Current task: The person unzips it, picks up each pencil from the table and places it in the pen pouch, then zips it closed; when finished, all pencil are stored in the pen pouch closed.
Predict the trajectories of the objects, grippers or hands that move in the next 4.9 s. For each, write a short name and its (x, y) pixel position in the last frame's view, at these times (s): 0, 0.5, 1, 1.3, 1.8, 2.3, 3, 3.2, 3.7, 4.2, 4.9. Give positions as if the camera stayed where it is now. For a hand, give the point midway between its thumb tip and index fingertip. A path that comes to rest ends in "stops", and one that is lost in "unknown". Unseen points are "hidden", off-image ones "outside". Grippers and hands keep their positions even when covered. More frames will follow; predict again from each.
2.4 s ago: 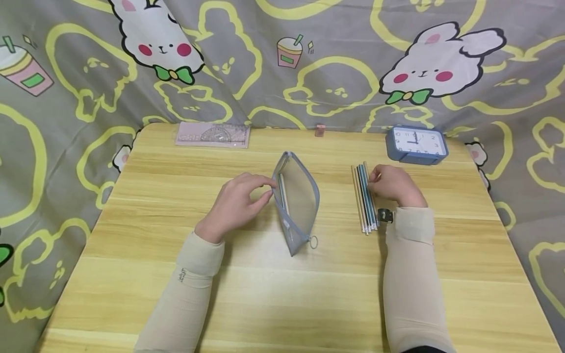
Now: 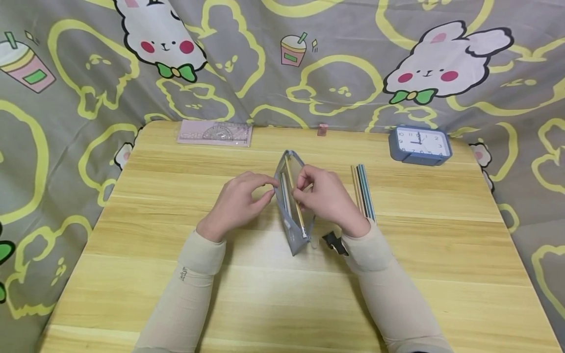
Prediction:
teal pencil: (368, 195) (368, 195) (368, 195) (368, 195) (368, 195) (368, 195) (368, 198) (370, 191) (355, 182) (319, 209) (296, 196)
right hand: (297, 191) (296, 190) (297, 190) (296, 191) (310, 182) (381, 182) (374, 192) (373, 181) (359, 175) (320, 199) (299, 190)

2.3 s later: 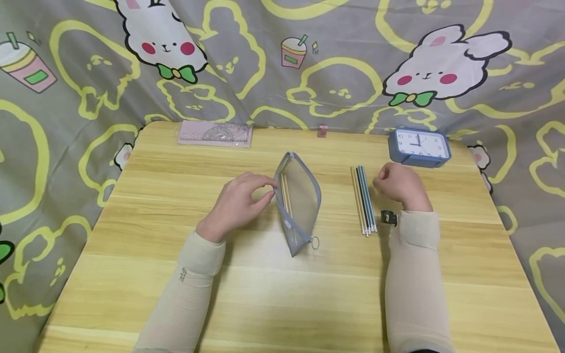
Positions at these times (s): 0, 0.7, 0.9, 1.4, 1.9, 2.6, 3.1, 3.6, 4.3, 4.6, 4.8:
teal pencil: (369, 199) (368, 199) (370, 192) (355, 183) (319, 210) (296, 197) (295, 197) (295, 198) (287, 198) stops
right hand: (380, 183) (374, 193) (373, 183) (358, 177) (319, 200) (299, 191) (297, 192) (296, 192) (326, 177) (373, 185) (372, 191)

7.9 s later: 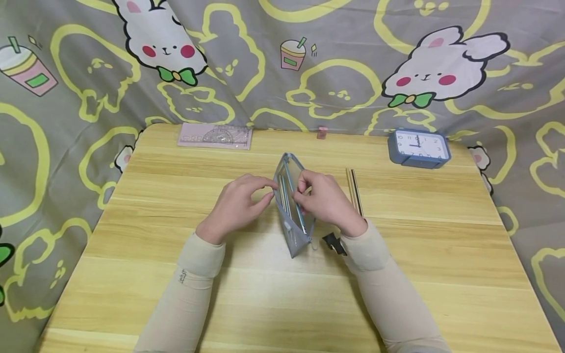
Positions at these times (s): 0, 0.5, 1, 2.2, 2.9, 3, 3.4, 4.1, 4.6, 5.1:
black pencil: (358, 197) (358, 197) hidden (359, 201) (341, 194) (334, 201) (308, 216) (297, 199) stops
right hand: (297, 195) (298, 194) (325, 179) (363, 192) (343, 183) (334, 190) (307, 205) (300, 188) stops

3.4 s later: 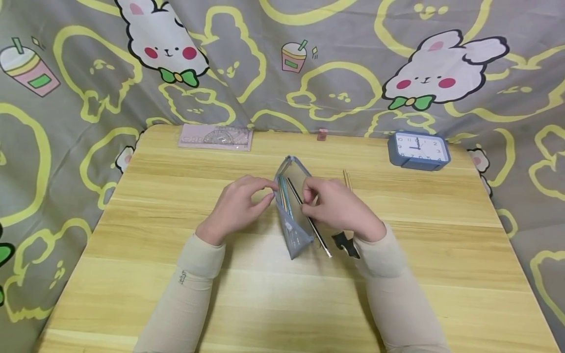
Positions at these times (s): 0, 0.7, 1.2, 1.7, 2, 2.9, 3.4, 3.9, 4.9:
black pencil: (309, 217) (298, 200) (297, 199) (298, 203) (296, 200) (288, 199) stops
yellow pencil: (348, 180) (348, 180) (348, 180) (348, 180) (348, 180) (348, 180) (348, 180) (353, 204) (314, 211)
right hand: (307, 206) (300, 189) (299, 189) (298, 191) (297, 192) (319, 178) (368, 184) (360, 197) (314, 199)

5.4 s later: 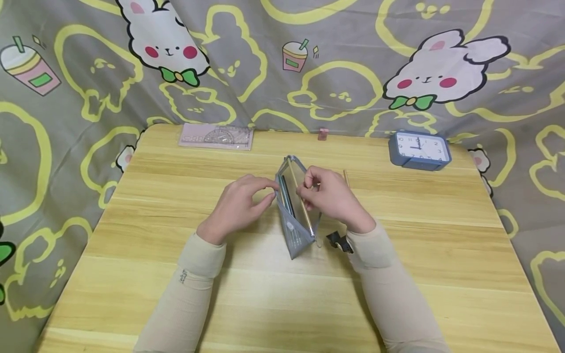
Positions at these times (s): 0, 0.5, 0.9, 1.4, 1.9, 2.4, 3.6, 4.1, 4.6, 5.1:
yellow pencil: (346, 179) (346, 179) (346, 179) (346, 179) (346, 179) hidden (345, 190) (315, 203) (311, 202) (306, 202)
right hand: (303, 190) (303, 192) (300, 194) (299, 196) (300, 195) (308, 189) (347, 189) (317, 196) (312, 198) (306, 198)

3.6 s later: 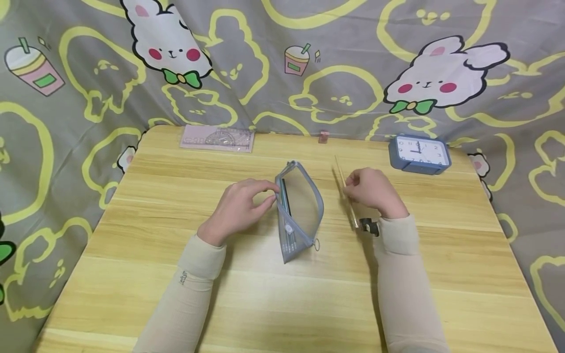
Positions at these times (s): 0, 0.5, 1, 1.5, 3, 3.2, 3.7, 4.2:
yellow pencil: (346, 192) (317, 205) (313, 204) (307, 204) (304, 204) (303, 204) (297, 199) (297, 204)
right hand: (347, 191) (318, 198) (312, 200) (307, 200) (302, 199) stops

